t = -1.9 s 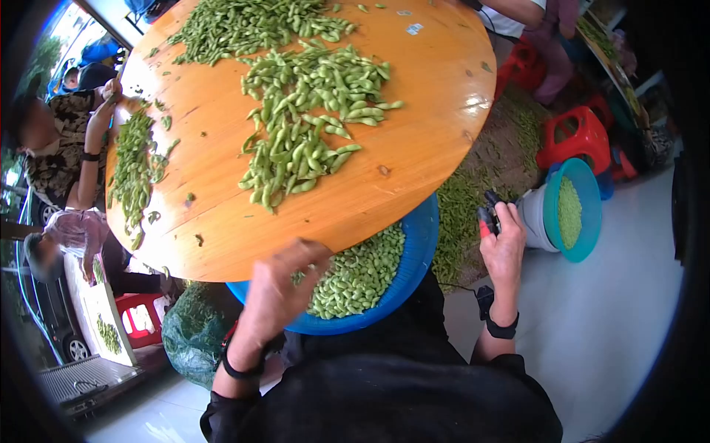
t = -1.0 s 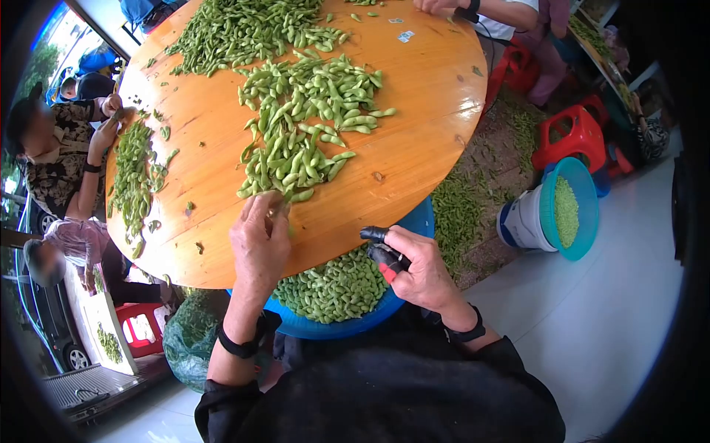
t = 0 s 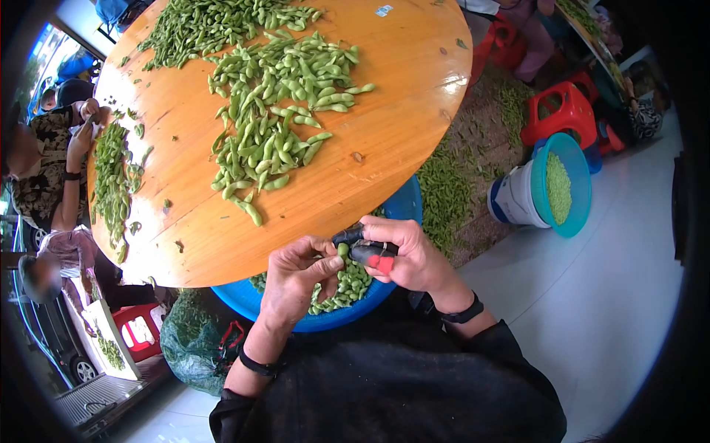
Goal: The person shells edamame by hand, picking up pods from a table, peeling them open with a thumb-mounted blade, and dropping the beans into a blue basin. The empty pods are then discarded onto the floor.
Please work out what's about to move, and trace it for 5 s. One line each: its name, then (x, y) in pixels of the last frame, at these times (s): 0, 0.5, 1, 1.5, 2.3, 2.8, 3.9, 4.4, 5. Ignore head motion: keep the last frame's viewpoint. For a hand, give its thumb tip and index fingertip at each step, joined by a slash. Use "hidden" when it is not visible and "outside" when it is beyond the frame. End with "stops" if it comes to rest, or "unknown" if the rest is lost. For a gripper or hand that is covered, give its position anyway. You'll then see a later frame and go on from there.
green edamame pod: (253, 213) (253, 213) (253, 213) (253, 213) (253, 213) (272, 213) (352, 253) (356, 257) (360, 263)
left hand: (337, 258)/(335, 256) (354, 262)/(345, 258) (345, 254)/(357, 252) (340, 259)/(354, 242) (276, 261)/(290, 241) (262, 223)/(267, 206) (345, 259)/(333, 241) (361, 266)/(355, 249) (367, 271)/(359, 267)
right hand: (367, 255)/(346, 239) (370, 266)/(362, 252) (378, 271)/(369, 255) (369, 279)/(357, 253) (466, 217)/(456, 190) (400, 249)/(375, 217) (372, 264)/(362, 264) (387, 269)/(381, 263) (389, 274)/(383, 261)

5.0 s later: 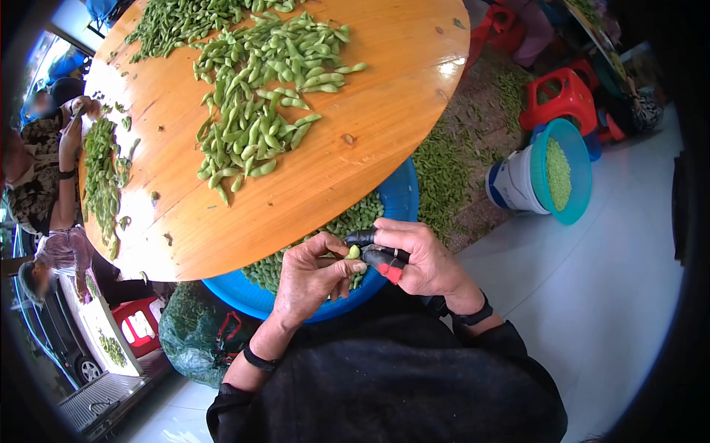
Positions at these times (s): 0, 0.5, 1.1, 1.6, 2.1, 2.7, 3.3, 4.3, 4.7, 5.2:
green edamame pod: (353, 253) (359, 260) (356, 252) (356, 254) (359, 244) (350, 246) (361, 251) (406, 221) (423, 209) hidden
left hand: (361, 260)/(352, 256) (359, 265)/(348, 263) (360, 259)/(348, 257) (361, 259)/(347, 256) (356, 249)/(359, 251) (346, 247)/(348, 239) (360, 255)/(362, 246) (351, 262)/(361, 247) (337, 271)/(349, 254) (253, 181)/(255, 162)
right hand: (384, 263)/(378, 250) (383, 269)/(380, 261) (382, 265)/(374, 254) (387, 268)/(374, 254) (383, 260)/(368, 243) (371, 252)/(365, 227) (384, 250)/(373, 228) (372, 254)/(362, 235) (442, 208)/(440, 197) (436, 214)/(424, 193)

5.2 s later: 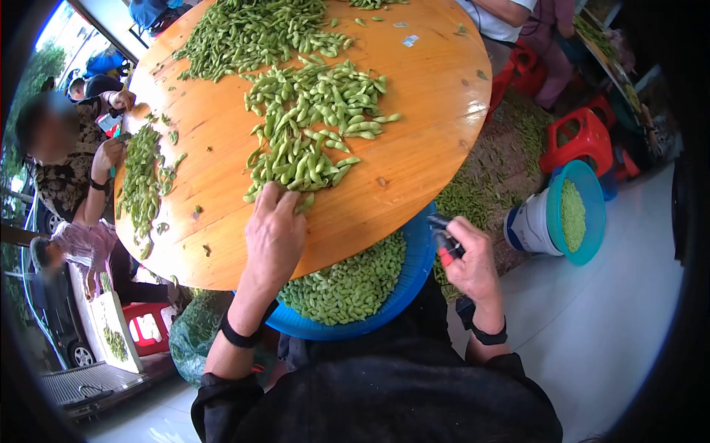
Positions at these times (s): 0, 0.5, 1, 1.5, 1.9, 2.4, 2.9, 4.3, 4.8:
green edamame pod: (306, 202) (363, 240) (370, 251) (380, 274) (375, 263) (385, 261) hidden hidden hidden
short green edamame pod: hidden (299, 210) (299, 210) (299, 210) (299, 210) (299, 210) (296, 209) (374, 280) (390, 281)
left hand: (297, 210)/(301, 194) (358, 251)/(357, 244) (366, 260)/(357, 245) (388, 282)/(380, 262) (369, 262)/(386, 255) (377, 268)/(391, 249) (297, 221)/(289, 211) (372, 282)/(366, 285) (358, 282)/(355, 284)
right hand: (452, 251)/(443, 231) (380, 260)/(377, 261) (389, 264)/(376, 261) (404, 288)/(399, 275) (401, 286)/(398, 272) (407, 276)/(405, 270) (484, 252)/(477, 221) (396, 288)/(393, 281) (397, 284)/(387, 259)

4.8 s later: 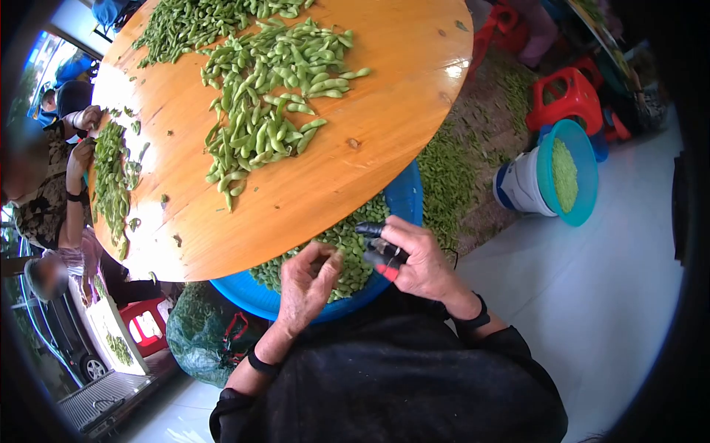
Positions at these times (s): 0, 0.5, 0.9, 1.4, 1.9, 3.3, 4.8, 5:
green edamame pod: (229, 200) (229, 200) (229, 200) (229, 200) (275, 221) (353, 245) hidden hidden
left hand: (337, 257)/(335, 260) (387, 243)/(360, 184) (304, 250)/(251, 199) (180, 220)/(175, 208) (258, 234)/(252, 230) (348, 252)/(350, 235) (315, 284)/(324, 269) (223, 197)/(222, 184)
right hand: (380, 258)/(365, 230) (444, 181)/(445, 159) (441, 188)/(442, 167) (483, 162)/(486, 148) (425, 204)/(419, 196) (383, 265)/(380, 254) (483, 200)/(485, 187) (468, 208)/(463, 187)

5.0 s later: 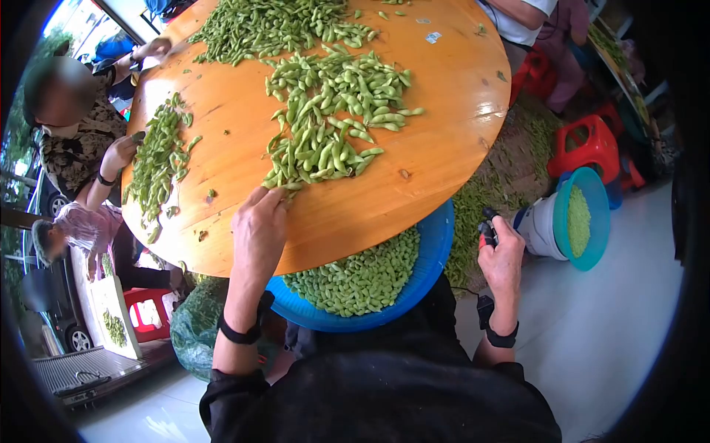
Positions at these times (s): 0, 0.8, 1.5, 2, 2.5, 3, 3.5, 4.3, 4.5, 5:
green edamame pod: (284, 195) (383, 248) (391, 275) (407, 263) hidden hidden hidden hidden hidden hidden
green edamame pod: hidden (331, 212) (331, 212) (331, 212) (328, 211) (388, 253) (386, 267) (389, 259) (386, 262) (395, 270)
left hand: (281, 202)/(282, 191) (378, 256)/(372, 252) (386, 274)/(383, 246) (372, 279)/(377, 268) (315, 221)/(320, 203) (379, 258)/(381, 260) (373, 262)/(378, 266) (381, 262)/(373, 260) (379, 261)/(372, 259) (391, 275)/(390, 270)
right hand: (492, 242)/(491, 223) (400, 269)/(388, 260) (413, 283)/(403, 271) (422, 278)/(416, 262) (501, 219)/(507, 208) (411, 279)/(391, 246) (407, 273)/(406, 276) (403, 278)/(406, 281) (403, 278)/(404, 275) (414, 269)/(410, 243)

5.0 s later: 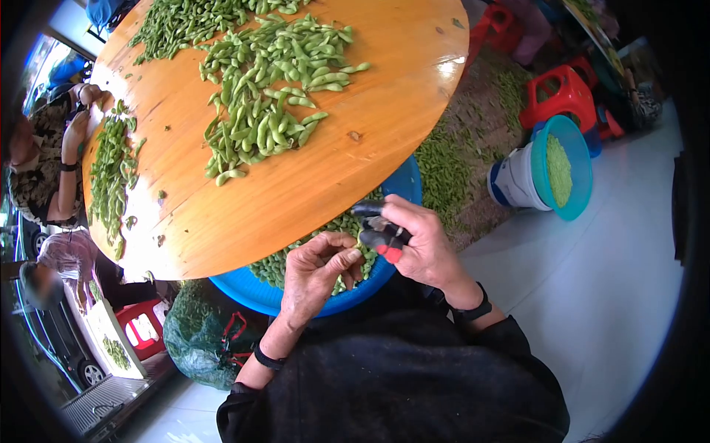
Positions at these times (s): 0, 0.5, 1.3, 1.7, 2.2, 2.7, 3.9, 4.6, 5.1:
green edamame pod: (230, 175) (230, 175) (230, 175) (230, 175) (230, 175) (230, 175) (352, 251) (357, 242) (351, 243)
left hand: (353, 251)/(353, 246) (368, 260)/(367, 251) (352, 244)/(351, 259) (359, 252)/(356, 264) (352, 250)/(361, 249) (220, 206)/(219, 191) (347, 252)/(346, 254) (354, 246)/(357, 248) (345, 240)/(350, 237)
right hand: (378, 242)/(368, 213) (368, 249)/(359, 224) (367, 246)/(353, 237) (367, 243)/(353, 233) (375, 235)/(361, 216) (477, 181)/(477, 166) (376, 262)/(366, 250) (381, 254)/(374, 242) (369, 253)/(367, 234)

